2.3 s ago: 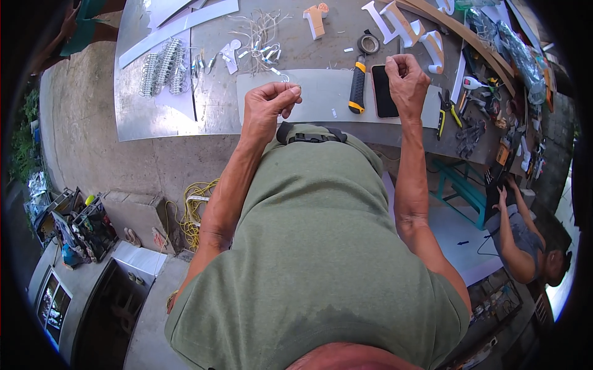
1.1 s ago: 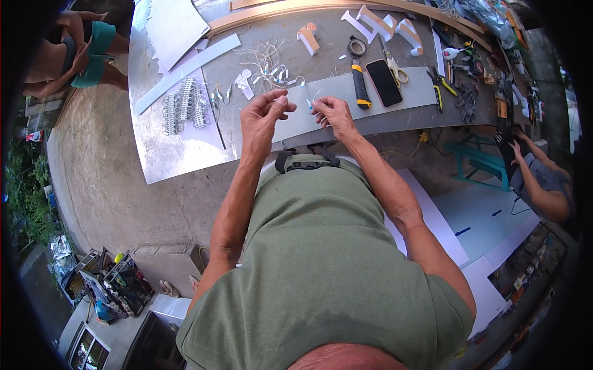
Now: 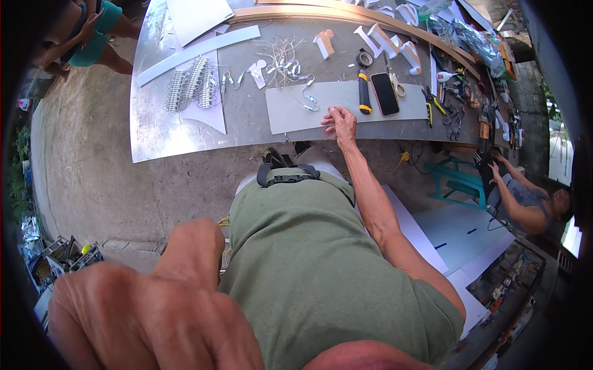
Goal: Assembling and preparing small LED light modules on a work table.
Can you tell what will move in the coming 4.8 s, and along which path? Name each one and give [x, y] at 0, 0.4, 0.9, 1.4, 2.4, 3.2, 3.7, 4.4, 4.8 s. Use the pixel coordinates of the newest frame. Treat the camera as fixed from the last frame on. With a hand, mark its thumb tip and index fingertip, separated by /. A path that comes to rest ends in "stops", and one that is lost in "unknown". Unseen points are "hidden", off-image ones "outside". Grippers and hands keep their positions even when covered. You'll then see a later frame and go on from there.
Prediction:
bundle of white LED modules: [207, 92] [207, 92] [203, 93] [190, 85] [317, 62] [355, 91] [356, 107] stops
right hand: [331, 108]/[328, 108] [349, 119]/[344, 118] [365, 114]/[361, 112] [367, 95]/[362, 94] [330, 85]/[329, 63] [359, 91]/[351, 94] [372, 87]/[368, 81] [371, 90]/[372, 86] [368, 98]/[370, 95]

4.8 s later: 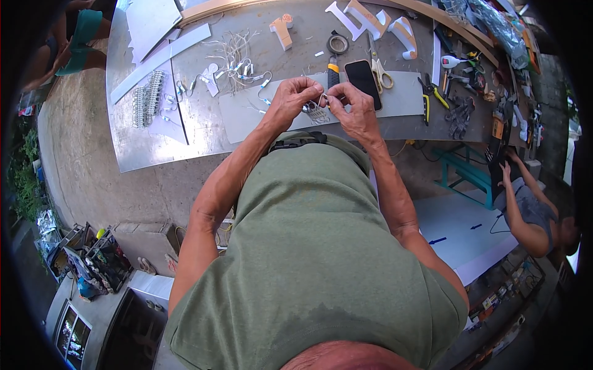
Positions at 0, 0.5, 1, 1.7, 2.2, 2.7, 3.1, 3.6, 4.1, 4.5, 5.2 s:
bundle of white LED modules: [316, 111] [316, 112] [322, 112] [317, 112] [315, 113] [315, 112] [314, 111] [313, 121] [302, 85] [297, 79] [335, 70]
left hand: [321, 87]/[324, 93] [319, 87]/[321, 93] [325, 107]/[326, 101] [324, 104]/[321, 101] [325, 105]/[322, 101] [325, 106]/[323, 100] [324, 102]/[321, 98] [324, 103]/[323, 102] [269, 61]/[274, 60] [249, 69]/[254, 68] [232, 112]/[228, 104]
right hand: [330, 98]/[333, 94] [332, 105]/[333, 100] [340, 103]/[339, 97] [337, 104]/[342, 93] [337, 104]/[338, 96] [338, 104]/[340, 95] [338, 106]/[341, 93] [329, 96]/[332, 88] [308, 112]/[304, 96] [319, 92]/[315, 81] [350, 78]/[349, 66]

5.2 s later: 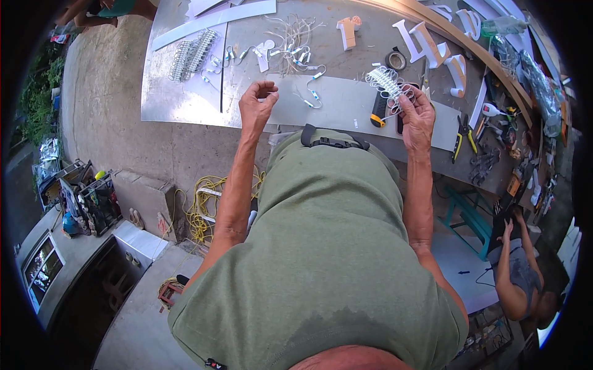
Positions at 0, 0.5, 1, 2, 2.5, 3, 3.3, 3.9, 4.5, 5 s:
bundle of white LED modules: [387, 85] [383, 91] [383, 90] [224, 59] [209, 38] stops
short LED module string: [313, 92] [314, 90] [291, 88] [316, 95] [314, 92] [322, 87] [336, 82] [306, 90] [289, 95] [240, 88]
left hand: [277, 93]/[275, 84] [309, 107]/[309, 99] [282, 85]/[288, 87] [325, 106]/[324, 100] [319, 104]/[321, 95] [318, 82]/[324, 80] [326, 81]/[331, 71] [299, 94]/[302, 93] [283, 114]/[288, 113] [237, 90]/[248, 91]
right hand: [402, 97]/[403, 86] [398, 102]/[399, 91] [398, 101]/[398, 92] [225, 55]/[221, 49] [310, 64]/[300, 60] [336, 98]/[334, 90] [346, 89]/[340, 86] [339, 97]/[335, 95] [289, 60]/[280, 58] [293, 62]/[291, 46]

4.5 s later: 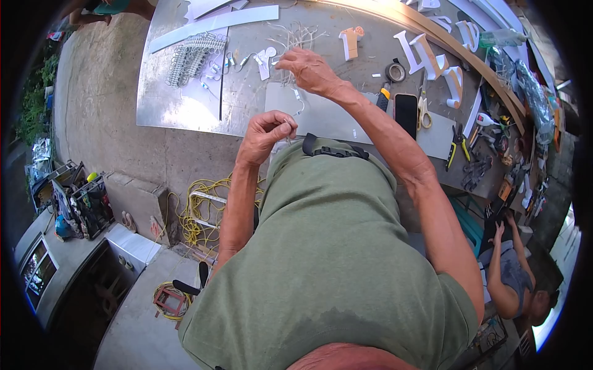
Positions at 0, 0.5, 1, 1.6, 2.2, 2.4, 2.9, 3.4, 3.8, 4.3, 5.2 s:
short LED module string: [296, 109] [264, 105] [232, 84] [149, 97] [121, 103] [123, 99] [274, 104] [259, 87] [255, 86] [294, 76] [285, 79]
tangle of loose LED modules: [297, 64] [296, 62] [297, 46] [237, 61] stops
short white wire: hidden hidden hidden hidden hidden [289, 64] [351, 81] [317, 100] [320, 87] [296, 95] [326, 74]
left hand: [286, 125]/[290, 123] [243, 101]/[253, 102] [194, 78]/[208, 75] [124, 80]/[139, 70] [107, 90]/[116, 80] [110, 83]/[120, 75] [289, 88]/[293, 93] [321, 86]/[325, 91] [316, 92]/[318, 97] [302, 58]/[311, 60] [297, 61]/[302, 64]
right hand: [291, 68]/[281, 66] [294, 70]/[292, 53] [302, 42]/[299, 34] [237, 23]/[231, 17] [284, 68]/[285, 66] [284, 64]/[284, 62] [345, 103]/[348, 101] [312, 122]/[313, 119] [341, 98]/[350, 85] [335, 98]/[333, 87] [336, 97]/[331, 100]

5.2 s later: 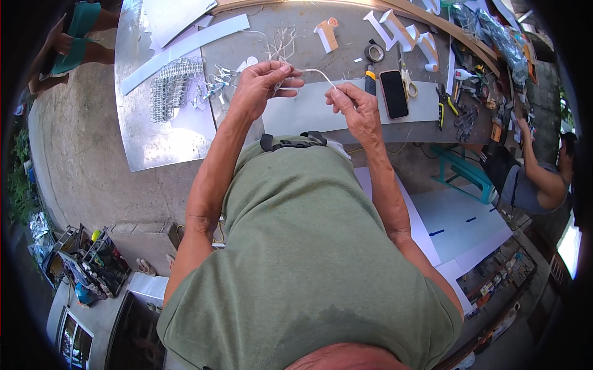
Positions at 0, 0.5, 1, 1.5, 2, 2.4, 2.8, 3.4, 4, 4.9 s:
short LED module string: [277, 87] [249, 98] [253, 103] [254, 101] [288, 102] [284, 102] [284, 102] [255, 98] stops
short white wire: [317, 72] [308, 103] [323, 95] [324, 100] [325, 102] [331, 97] [330, 97] [322, 109] [336, 106] [333, 117]
left hand: [284, 66]/[289, 68] [309, 75]/[313, 80] [316, 85]/[315, 90] [318, 88]/[316, 93] [303, 80]/[310, 79] [296, 78]/[305, 71] [305, 82]/[308, 76] [329, 91]/[331, 90] [334, 103]/[333, 104] [336, 105]/[333, 110]
right hand: [333, 93]/[328, 96] [333, 107]/[332, 117] [333, 104]/[335, 93] [334, 104]/[337, 101] [345, 104]/[346, 102] [351, 100]/[352, 97] [350, 99]/[349, 97] [335, 113]/[334, 108] [346, 108]/[345, 101] [347, 113]/[344, 107]

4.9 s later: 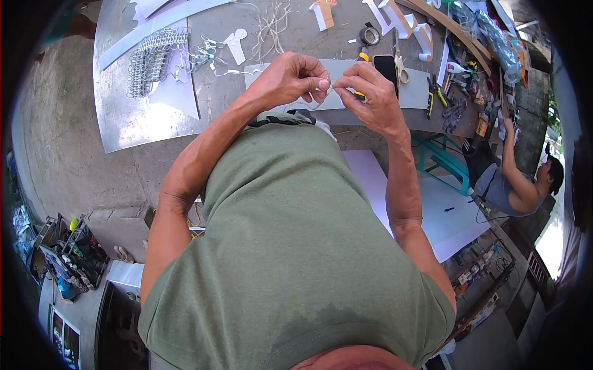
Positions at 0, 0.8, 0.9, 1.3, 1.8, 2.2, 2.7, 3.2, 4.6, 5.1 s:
short white wire: [325, 94] [331, 88] [332, 88] [331, 86] [327, 85] [325, 81] [324, 83] stops
left hand: [330, 83]/[326, 88] [335, 93]/[329, 90] [334, 93]/[329, 90] [329, 92]/[326, 88] [326, 87]/[324, 82] [321, 77]/[318, 77] [322, 80]/[321, 81] [324, 86]/[324, 87] [324, 89]/[323, 87] [325, 91]/[324, 88]

